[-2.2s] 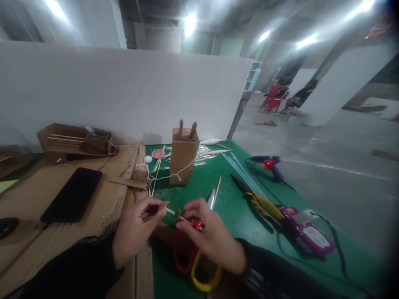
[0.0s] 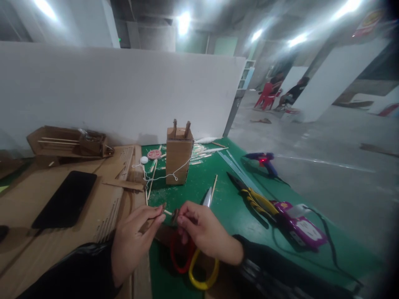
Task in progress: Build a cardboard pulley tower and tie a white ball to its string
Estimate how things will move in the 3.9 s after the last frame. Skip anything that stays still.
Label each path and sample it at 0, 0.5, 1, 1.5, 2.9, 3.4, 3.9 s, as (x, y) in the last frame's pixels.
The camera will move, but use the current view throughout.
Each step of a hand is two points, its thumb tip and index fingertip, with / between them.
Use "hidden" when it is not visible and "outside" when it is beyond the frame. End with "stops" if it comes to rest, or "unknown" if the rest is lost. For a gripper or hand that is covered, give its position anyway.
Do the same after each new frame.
cardboard pulley wheel on a wooden axle: (170, 213) (173, 210) (171, 219) (170, 224) (163, 220) (161, 219) (164, 223)
blue hot glue gun: (264, 159) (264, 159) (264, 159) (264, 159) (261, 154) (248, 182) (220, 242)
left hand: (162, 217)/(165, 214) (165, 219)/(168, 208) (161, 219)/(164, 218) (162, 224)/(162, 229) (154, 223)/(154, 234) (154, 223)/(153, 234) (155, 227)/(159, 233)
right hand: (177, 216)/(180, 222) (180, 215)/(178, 218) (180, 219)/(176, 223) (179, 224)/(177, 229) (263, 154)/(268, 161) unknown

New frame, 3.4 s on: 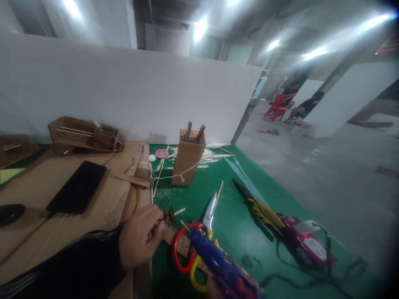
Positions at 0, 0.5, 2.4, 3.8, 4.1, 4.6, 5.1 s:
cardboard pulley wheel on a wooden axle: (169, 217) (172, 221) (204, 245) (178, 238) (180, 242) (181, 237) (181, 236)
blue hot glue gun: (259, 190) (229, 245) (273, 270) (233, 289) stops
left hand: (162, 219)/(160, 230) (163, 223)/(167, 230) (141, 209)/(146, 212) (181, 256)/(185, 224) (186, 260)/(189, 225) (184, 253)/(188, 223) (181, 250)/(186, 219)

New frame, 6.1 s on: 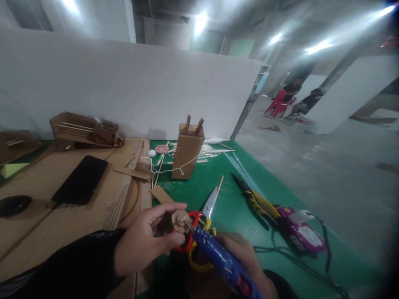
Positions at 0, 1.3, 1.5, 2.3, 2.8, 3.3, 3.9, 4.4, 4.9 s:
blue hot glue gun: (224, 262) (224, 261) (224, 261) (224, 263) (220, 266) (229, 257) (238, 247) (236, 248) (230, 254)
left hand: (185, 235)/(185, 207) (184, 232)/(182, 210) (184, 233)/(182, 210) (183, 236)/(181, 214) (182, 232)/(179, 211) (181, 226)/(177, 207) (180, 222)/(175, 213) (175, 211)/(177, 212) (173, 207)/(169, 212)
right hand: (214, 262)/(207, 253) (217, 269)/(209, 259) (215, 268)/(209, 261) (213, 265)/(209, 263) (212, 270)/(204, 258) unknown

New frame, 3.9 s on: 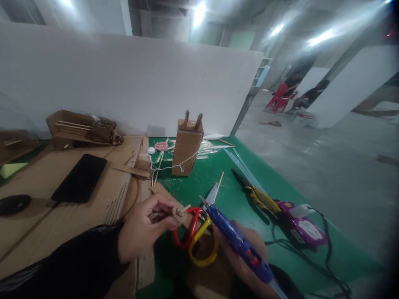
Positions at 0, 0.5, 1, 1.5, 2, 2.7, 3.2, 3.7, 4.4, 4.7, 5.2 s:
blue hot glue gun: (238, 242) (236, 243) (230, 249) (227, 253) (227, 252) (229, 254) (228, 255) (225, 256) stops
left hand: (179, 218)/(175, 209) (174, 207)/(176, 209) (172, 203)/(168, 208) (178, 216)/(180, 199) (182, 223)/(180, 203) (180, 217)/(176, 205) (181, 218)/(180, 202) (181, 216)/(180, 205) (180, 214)/(180, 224) stops
right hand: (220, 234)/(223, 241) (216, 240)/(225, 249) (213, 251)/(216, 251) (212, 249)/(210, 251) (213, 252)/(213, 254) (214, 254)/(211, 252) (216, 253)/(210, 252) (217, 260)/(211, 254) (217, 261)/(210, 256) (219, 262)/(212, 255) (216, 259)/(210, 253)

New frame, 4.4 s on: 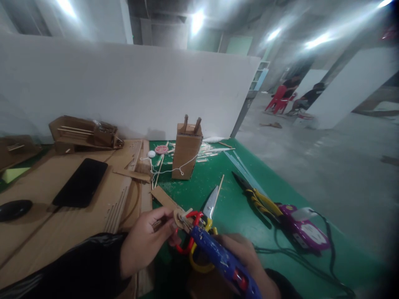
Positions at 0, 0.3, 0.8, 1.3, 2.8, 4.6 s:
right hand: (217, 267)/(211, 262) (219, 268)/(213, 261) (216, 265)/(211, 259) (218, 269)/(211, 262) (219, 271)/(210, 260) (210, 257)/(212, 261)

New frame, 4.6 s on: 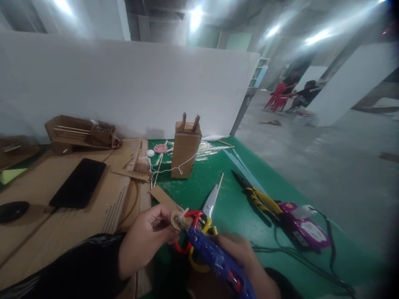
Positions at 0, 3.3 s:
right hand: (209, 257)/(211, 261) (215, 268)/(206, 260)

